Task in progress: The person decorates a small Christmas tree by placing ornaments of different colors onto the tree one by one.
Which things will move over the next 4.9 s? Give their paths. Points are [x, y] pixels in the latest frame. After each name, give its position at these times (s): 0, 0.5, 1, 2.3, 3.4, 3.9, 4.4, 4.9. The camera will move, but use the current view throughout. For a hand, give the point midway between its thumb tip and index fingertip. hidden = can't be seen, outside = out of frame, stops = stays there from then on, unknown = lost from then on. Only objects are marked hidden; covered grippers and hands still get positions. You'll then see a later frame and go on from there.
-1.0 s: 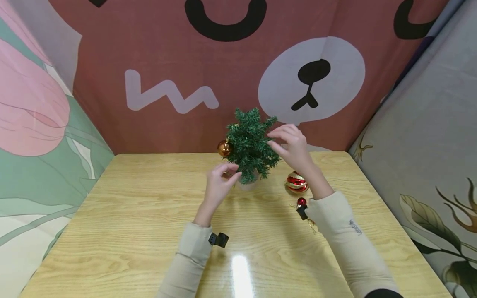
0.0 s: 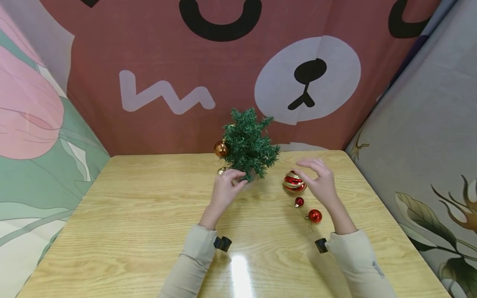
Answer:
medium plain red ball ornament: [315, 216] [315, 216] [315, 216] [315, 215] [309, 212] [302, 206] [292, 201] [281, 196]
right hand: [298, 169] [310, 185] [318, 201] [317, 216] [312, 212] [305, 207] [295, 201] [284, 195]

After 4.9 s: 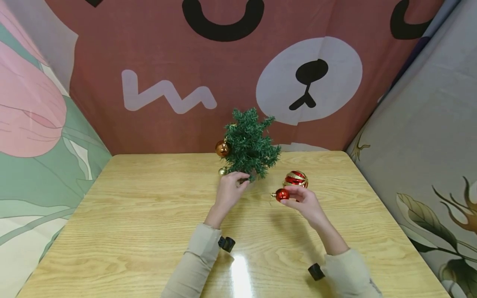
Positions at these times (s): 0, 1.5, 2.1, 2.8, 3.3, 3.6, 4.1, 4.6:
medium plain red ball ornament: [282, 195] [264, 180] [263, 176] [267, 177] [267, 181] stops
right hand: [285, 195] [267, 179] [265, 175] [270, 177] [270, 181] [270, 181] [269, 183] [267, 184]

